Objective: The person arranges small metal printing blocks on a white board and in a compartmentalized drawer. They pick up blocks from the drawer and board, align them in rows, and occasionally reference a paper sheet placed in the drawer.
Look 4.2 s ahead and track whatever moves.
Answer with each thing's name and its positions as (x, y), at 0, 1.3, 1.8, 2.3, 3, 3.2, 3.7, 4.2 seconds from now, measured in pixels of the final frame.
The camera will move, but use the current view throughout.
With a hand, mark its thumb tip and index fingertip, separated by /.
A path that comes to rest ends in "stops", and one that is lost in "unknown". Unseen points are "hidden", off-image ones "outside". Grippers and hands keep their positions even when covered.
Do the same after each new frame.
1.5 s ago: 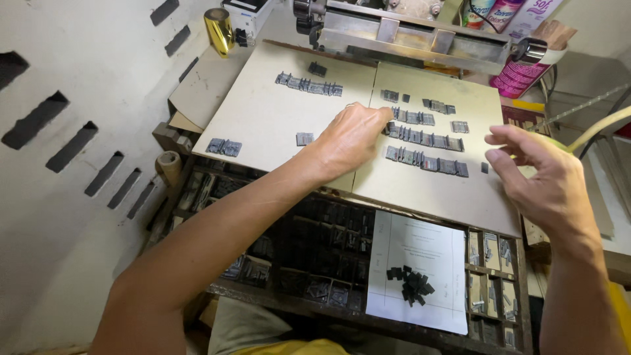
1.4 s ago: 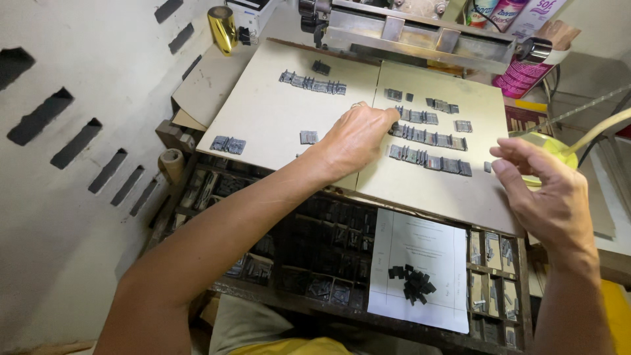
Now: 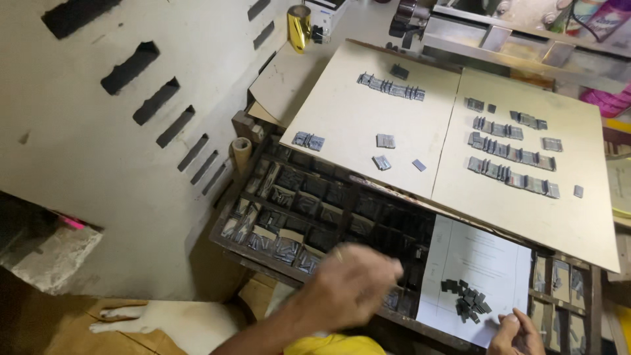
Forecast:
right hand: (508, 318)/(513, 310) (511, 317)/(511, 310) (508, 315)/(507, 307) (507, 314)/(506, 306) (457, 262)/(474, 249) (458, 262)/(475, 247) (485, 261)/(479, 251) (478, 303)/(478, 298)

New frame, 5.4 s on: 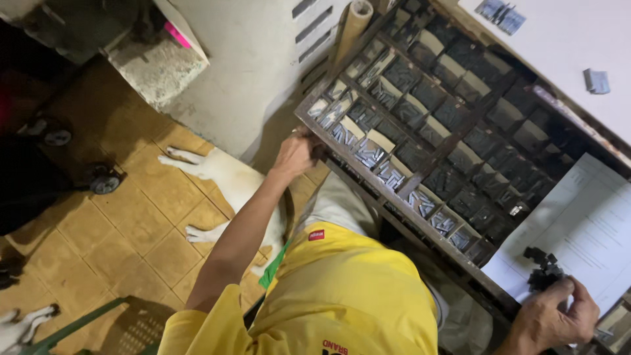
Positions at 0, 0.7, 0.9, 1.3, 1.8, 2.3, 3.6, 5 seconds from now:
flat grey metal spacer: outside outside outside outside (621, 105) (593, 67) (574, 94) (593, 66)
left hand: (317, 149)/(322, 143) (314, 147)/(313, 147) (312, 146)/(311, 150) (306, 144)/(306, 146) (298, 149)/(301, 147) (344, 126)/(342, 101) (518, 95)/(561, 79) (536, 72)/(563, 67)
right hand: (572, 284)/(571, 279) (576, 287)/(576, 281) (578, 288)/(580, 282) outside outside/(630, 123) (597, 72)/(610, 72) (588, 98)/(589, 100) (591, 83)/(617, 33)

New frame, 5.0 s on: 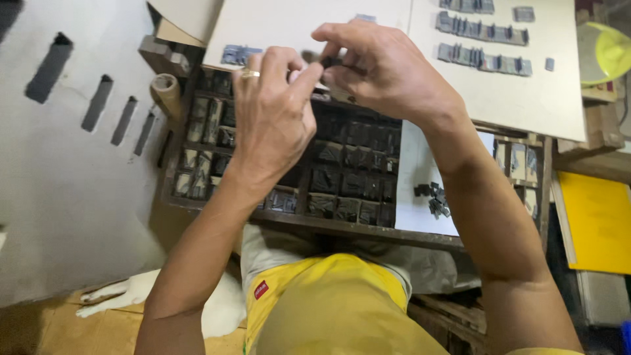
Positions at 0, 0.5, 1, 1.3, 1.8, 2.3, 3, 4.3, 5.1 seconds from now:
white printed paper sheet: (426, 176) (426, 176) (426, 176) (426, 176) (426, 176) (426, 176) (426, 176) (467, 160) (461, 168)
dark wooden type drawer: (353, 168) (353, 168) (353, 168) (353, 168) (356, 172) (359, 164) (362, 144) stops
pile of flat metal spacers: (433, 198) (433, 198) (436, 200) (442, 206) (442, 206) (442, 206) (442, 206) (442, 206) (444, 176)
left hand: (295, 85)/(309, 72) (298, 143)/(317, 132) (261, 216)/(261, 207) (219, 221)/(179, 221) (201, 189)/(209, 173) (203, 165)/(207, 154) (240, 148)/(244, 145) (445, 164)/(422, 152) (448, 194)/(436, 178)
right hand: (329, 76)/(313, 39) (435, 192)/(444, 183) (439, 192)/(439, 184) (465, 205)/(473, 194) (520, 229)/(509, 220) (521, 219)/(520, 210) (535, 194)/(498, 192) (503, 168)/(504, 159) (500, 192)/(502, 190)

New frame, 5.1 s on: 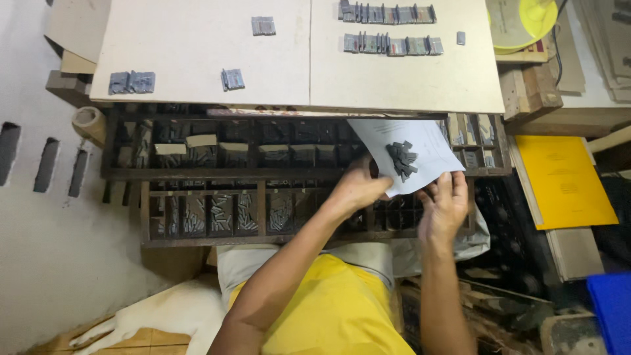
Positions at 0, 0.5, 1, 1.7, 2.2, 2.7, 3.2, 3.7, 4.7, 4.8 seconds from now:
white printed paper sheet: (405, 153) (368, 165) (392, 172) (374, 184) (241, 222) (244, 223) (248, 235) (248, 226) (265, 232) (263, 219)
pile of flat metal spacers: (401, 160) (396, 181) (402, 203) (400, 212) (425, 121) (324, 57) (291, 54) (300, 57) (297, 67) (297, 67)
left hand: (392, 182)/(383, 166) (396, 207)/(386, 200) (390, 200)/(387, 191) (374, 234)/(386, 207) (244, 253)/(243, 252) (244, 252)/(248, 251) (238, 261)/(246, 247) (237, 254)/(230, 254) (246, 256)/(252, 241) (243, 252)/(247, 236)
right hand: (447, 170)/(452, 166) (429, 177)/(446, 174) (430, 192)/(413, 191) (408, 194)/(397, 194) (374, 113)/(405, 147) (274, 60)/(310, 84) (240, 61)/(277, 73) (247, 63)/(287, 62) (324, 81)/(314, 60) (330, 75)/(322, 60)

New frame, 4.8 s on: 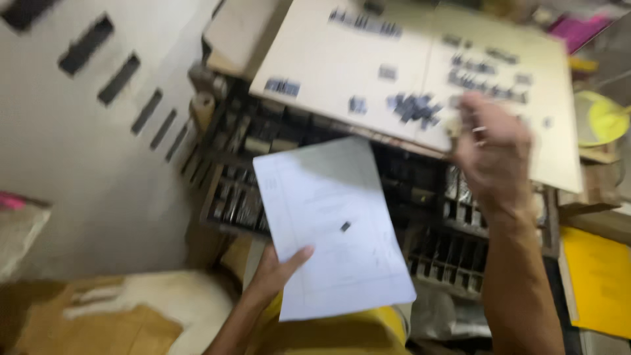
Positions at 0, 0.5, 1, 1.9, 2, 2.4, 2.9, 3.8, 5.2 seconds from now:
white printed paper sheet: (332, 232) (338, 232) (343, 231) (339, 210) (336, 222) (338, 231) (423, 299) (419, 258) (429, 250)
dark wooden type drawer: (389, 177) (389, 177) (389, 177) (389, 177) (389, 177) (389, 177) (389, 177) (389, 164) hidden
lighter brown wooden type drawer: (404, 251) (404, 251) (404, 251) (404, 251) (404, 251) (404, 251) (404, 251) (404, 251) (370, 206)
small dark metal spacer: (345, 227) (350, 241) (346, 229) (346, 212) (351, 214) hidden hidden hidden hidden
left hand: (309, 256)/(309, 243) (320, 253)/(319, 252) (321, 244)/(318, 253) (309, 219)/(322, 225) (302, 226)/(311, 231) (305, 238)/(312, 236) (300, 197)/(279, 183) (245, 126)/(231, 145) (297, 258)/(290, 243)
right hand: (448, 129)/(446, 116) (358, 242)/(350, 237) (351, 228)/(351, 225) (348, 214)/(350, 212) (359, 213)/(359, 210) (424, 173)/(430, 171) (447, 310)/(439, 306) (509, 225)/(504, 223) (453, 281)/(478, 273)

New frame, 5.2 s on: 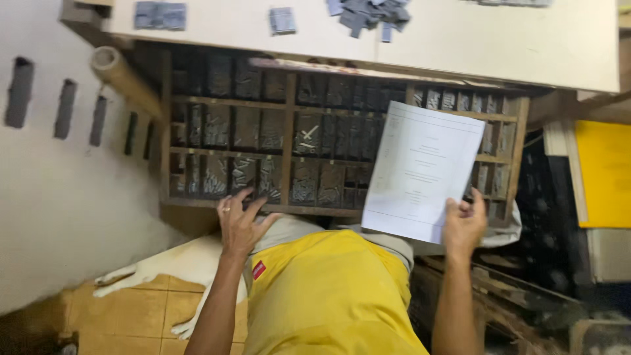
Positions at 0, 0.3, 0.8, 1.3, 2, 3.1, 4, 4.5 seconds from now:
white printed paper sheet: (422, 173) (408, 166) (355, 166) (306, 173) (324, 150) (323, 144) stops
tiny metal type piece: hidden hidden hidden hidden (390, 144) (409, 197) (378, 196) (381, 197)
left hand: (276, 213)/(264, 199) (279, 215)/(262, 203) (295, 188)/(286, 170) (282, 186)/(276, 180) (296, 164)/(286, 147) (406, 197)/(413, 188) (372, 207)/(380, 195) (372, 199)/(380, 188)
right hand: (451, 201)/(478, 188) (442, 188)/(453, 179) (391, 195)/(393, 179) (379, 148)/(382, 135) (389, 147)/(389, 150) (410, 199)/(404, 200) (420, 172)/(420, 170) (386, 201)/(386, 190)

